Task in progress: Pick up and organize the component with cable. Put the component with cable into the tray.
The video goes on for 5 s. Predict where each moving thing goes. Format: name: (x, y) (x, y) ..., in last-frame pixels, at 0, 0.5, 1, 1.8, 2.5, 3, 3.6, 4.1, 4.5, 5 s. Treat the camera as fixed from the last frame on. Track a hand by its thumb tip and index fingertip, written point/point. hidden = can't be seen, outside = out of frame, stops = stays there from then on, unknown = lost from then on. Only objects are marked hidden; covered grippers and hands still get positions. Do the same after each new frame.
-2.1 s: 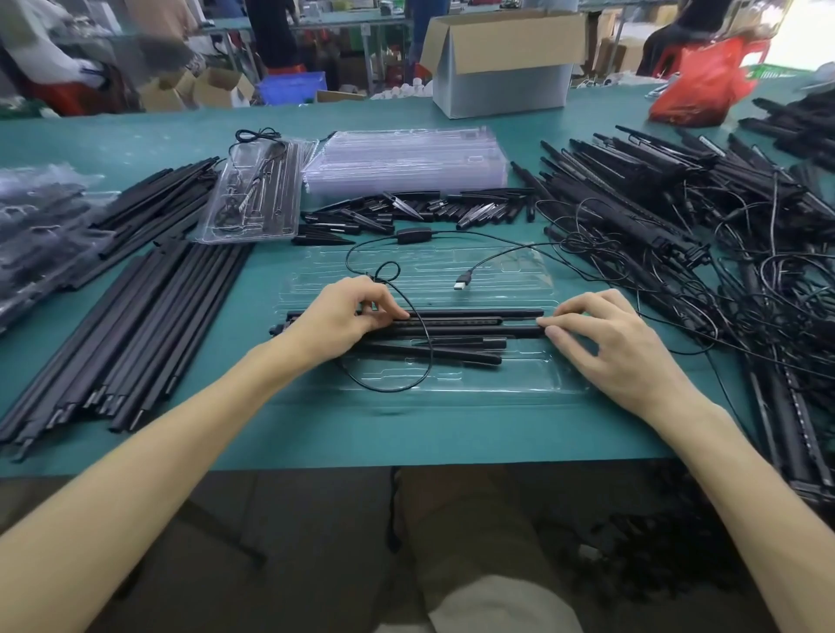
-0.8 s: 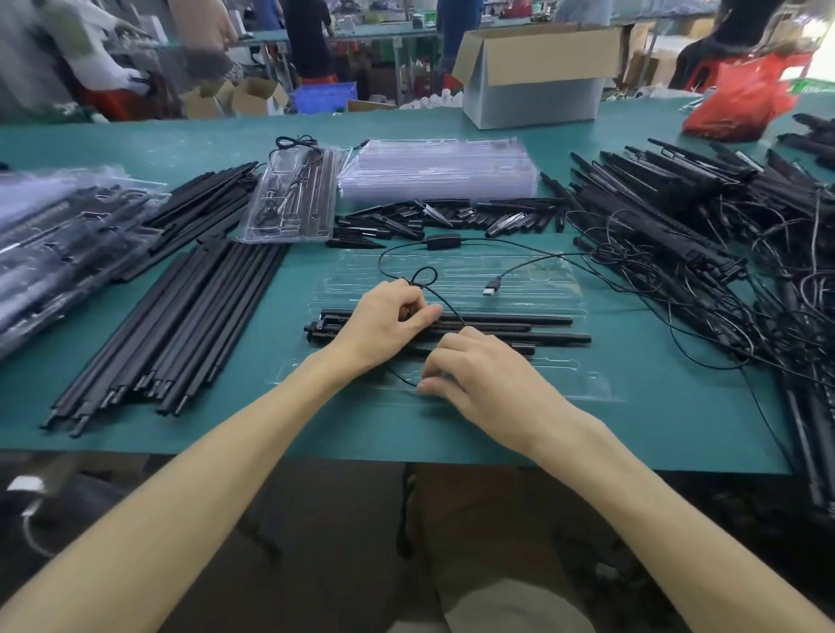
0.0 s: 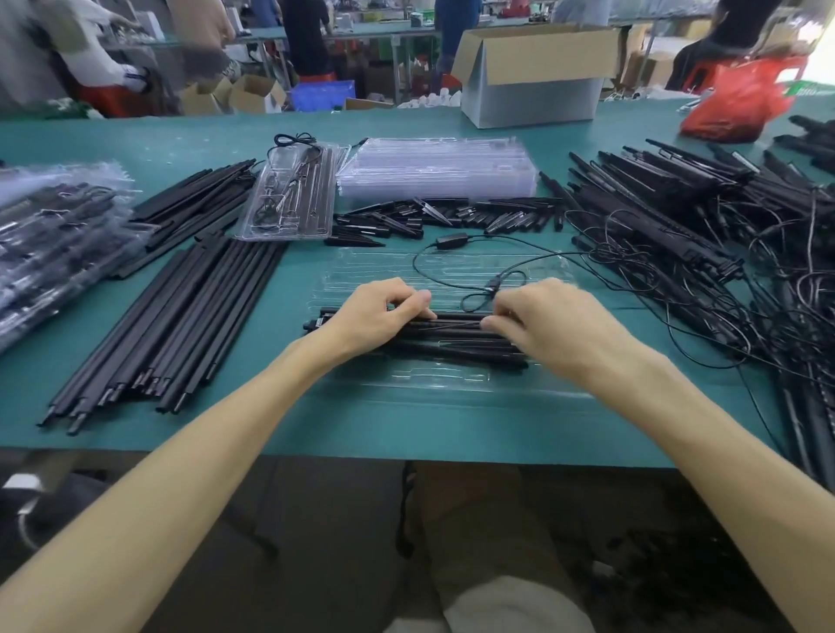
black rod component with USB cable: (431, 339) (429, 340) (430, 340) (432, 339) (426, 325) (428, 324) (436, 322) (427, 323) stops
left hand: (428, 296)/(435, 316) (442, 337)/(432, 321) (448, 334)/(430, 322) (449, 348)/(432, 319) (437, 333)/(418, 307) (429, 265)/(434, 278) (429, 252)/(453, 270) (381, 225)/(403, 211) (368, 236)/(388, 232) (431, 333)/(423, 316)
right hand: (480, 316)/(504, 324) (520, 347)/(548, 358) (538, 309)/(549, 324) (514, 282)/(513, 281) (548, 268)/(559, 260) (474, 356)/(475, 345) (487, 358)/(483, 350) (479, 346)/(482, 345) (507, 306)/(505, 311) (496, 320)/(486, 312)

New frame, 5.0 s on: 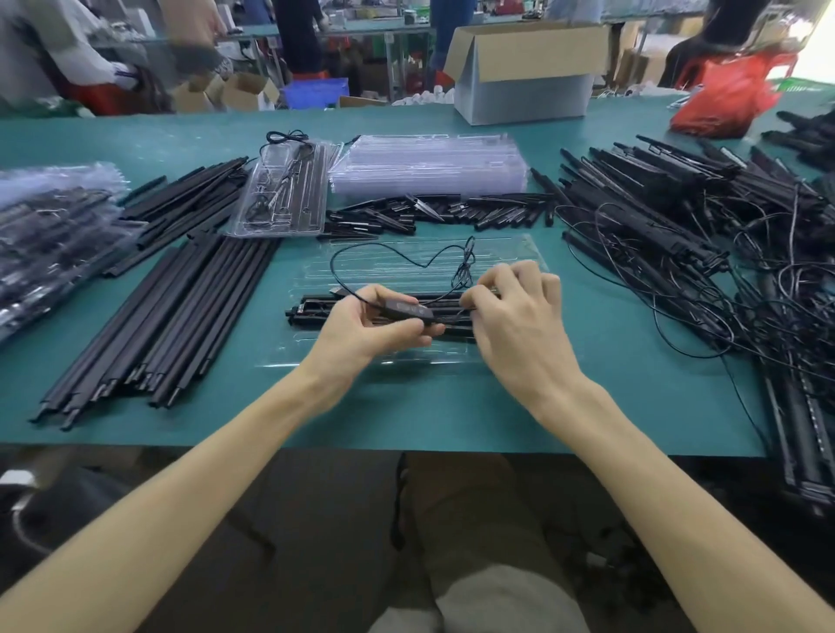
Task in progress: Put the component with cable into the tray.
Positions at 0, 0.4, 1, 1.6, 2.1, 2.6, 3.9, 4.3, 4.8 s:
left hand: (420, 326)/(413, 310) (429, 340)/(425, 316) (388, 317)/(373, 325) (422, 354)/(414, 343) (419, 355)/(414, 348) (419, 352)/(412, 347) (501, 299)/(512, 312) (510, 300)/(515, 316) (506, 341)/(507, 336)
right hand: (484, 313)/(475, 306) (437, 334)/(432, 311) (440, 343)/(435, 330) (439, 346)/(441, 343) (439, 346)/(443, 346) (455, 363)/(442, 349) (539, 343)/(524, 328) (513, 346)/(518, 294) (532, 344)/(510, 324)

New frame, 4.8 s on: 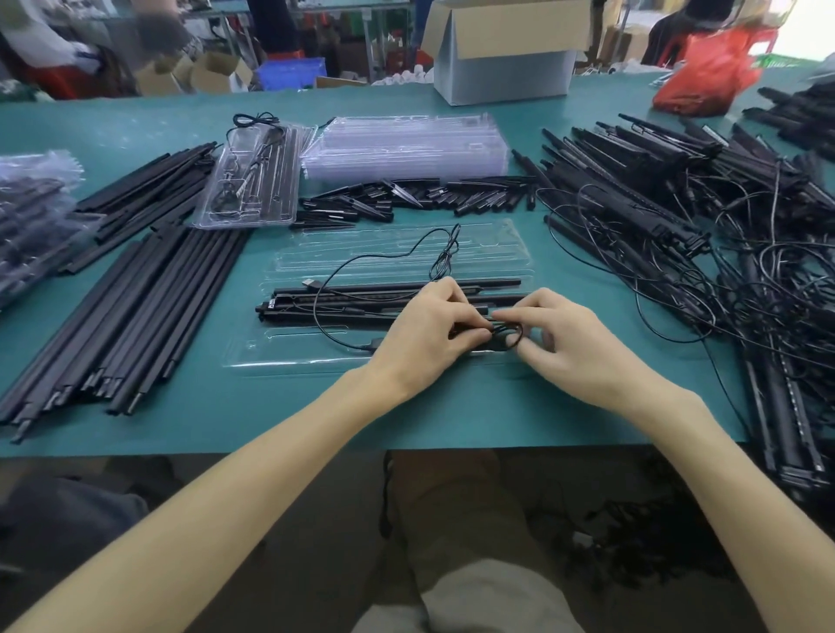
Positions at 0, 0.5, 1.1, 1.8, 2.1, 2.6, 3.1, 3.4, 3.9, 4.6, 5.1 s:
black rod component with USB cable: (389, 311) (389, 310) (388, 309) (395, 309) (394, 308) (411, 309) (405, 310) (405, 310) (421, 307) (431, 304) (434, 303)
left hand: (487, 332)/(488, 326) (490, 328)/(488, 321) (484, 334)/(485, 324) (494, 330)/(489, 316) (482, 294)/(485, 293) (445, 292)/(428, 282) (251, 242)/(249, 239) (242, 285)/(270, 265) (327, 308)/(328, 300) (341, 334)/(313, 340) (347, 340)/(315, 371)
right hand: (513, 334)/(490, 313) (509, 331)/(500, 307) (513, 324)/(518, 320) (518, 340)/(536, 334) (520, 342)/(552, 334) (520, 344)/(549, 336) (521, 343)/(544, 330) (521, 344)/(542, 325) (541, 337)/(561, 325) (554, 336)/(573, 324) (555, 335)/(572, 323)

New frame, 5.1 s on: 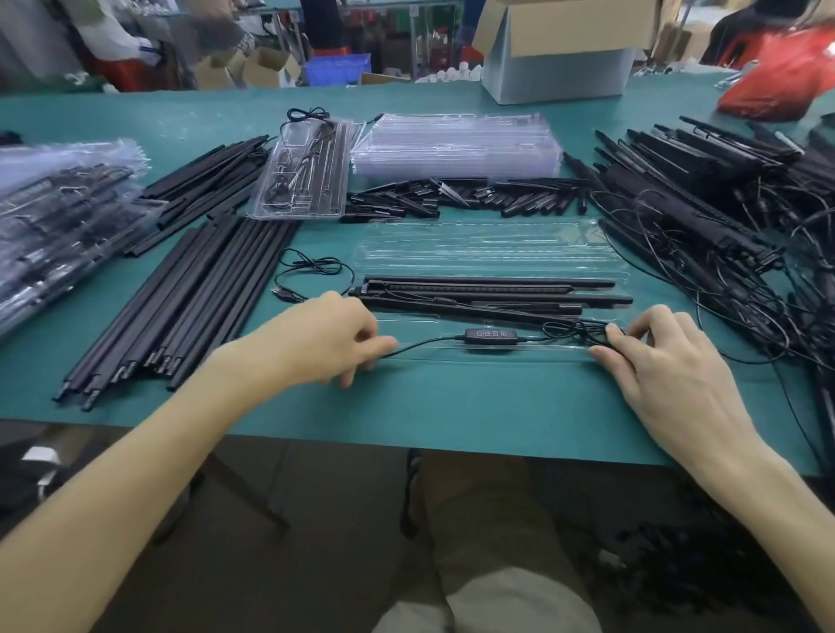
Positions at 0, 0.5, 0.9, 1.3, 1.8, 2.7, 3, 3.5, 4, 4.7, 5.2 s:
black rod component with USB cable: (483, 305) (484, 306) (484, 306) (483, 305) (483, 306) (482, 305) (482, 307) (484, 304) (484, 304) (452, 307) (451, 310)
clear plastic clamshell tray: (487, 288) (487, 288) (487, 288) (487, 288) (487, 288) (487, 288) (487, 288) (487, 288) (506, 276) (477, 283) (467, 284)
left hand: (394, 338)/(360, 366) (312, 360)/(271, 337) (308, 314)/(353, 289) (325, 303)/(374, 280) (348, 298)/(322, 309) (351, 301)/(347, 286) (382, 319)/(363, 281) (403, 312)/(368, 267) (394, 240)/(376, 234) (340, 259)/(320, 245) (329, 264)/(319, 250)
right hand: (607, 347)/(626, 335) (606, 348)/(624, 334) (607, 348)/(625, 334) (606, 347)/(624, 334) (606, 348)/(625, 333) (604, 347)/(622, 335) (604, 349)/(624, 337) (605, 345)/(623, 335) (601, 343)/(621, 337) (566, 351)/(588, 348) (567, 351)/(586, 346)

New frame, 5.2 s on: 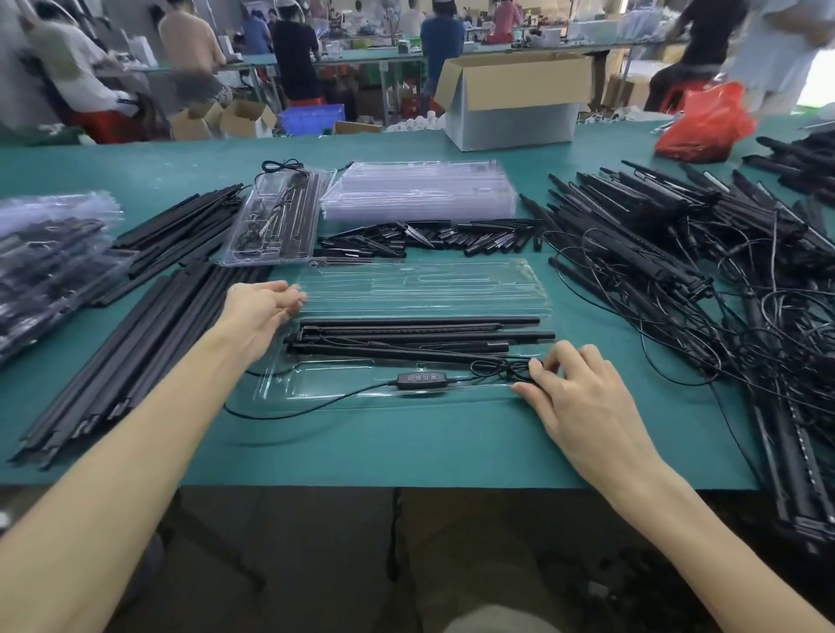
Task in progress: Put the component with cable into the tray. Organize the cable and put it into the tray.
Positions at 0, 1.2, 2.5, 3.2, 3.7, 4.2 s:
black rod component with USB cable: (415, 347) (437, 357) (435, 329) (439, 331) (444, 338) (441, 339)
clear plastic clamshell tray: (417, 326) (438, 326) (439, 299) (444, 305) (453, 338) (452, 339)
left hand: (298, 307)/(289, 294) (321, 300)/(320, 279) (315, 244)/(319, 240) (302, 253)/(324, 268) (446, 332)/(453, 302) (451, 362)/(457, 312)
right hand: (525, 382)/(544, 376) (554, 400)/(571, 388) (549, 366)/(568, 368) (544, 365)/(562, 357) (546, 369)/(562, 350) (549, 385)/(564, 354)

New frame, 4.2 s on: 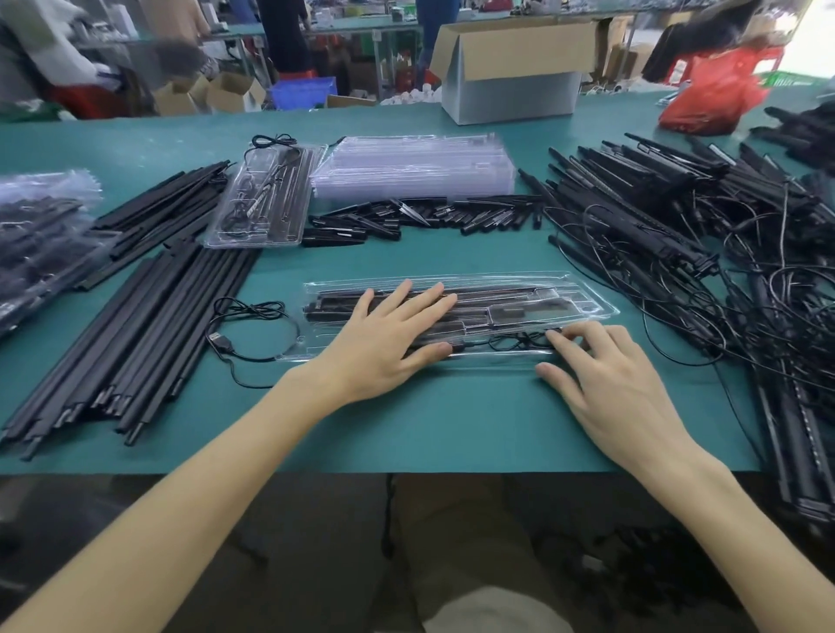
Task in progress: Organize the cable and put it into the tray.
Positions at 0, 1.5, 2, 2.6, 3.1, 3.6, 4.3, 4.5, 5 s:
left hand: (446, 345)/(451, 293) (442, 347)/(453, 300) (440, 353)/(452, 304) (440, 351)/(455, 309) (443, 353)/(443, 318) (449, 342)/(442, 330) (440, 352)/(437, 323) (431, 363)/(429, 327) (444, 343)/(433, 327)
right hand: (547, 367)/(562, 336) (520, 381)/(517, 332) (536, 386)/(538, 331) (560, 377)/(558, 340) (520, 358)/(519, 335) (523, 350)/(518, 329) (525, 351)/(525, 330) (540, 336)/(546, 320) (557, 329)/(569, 311)

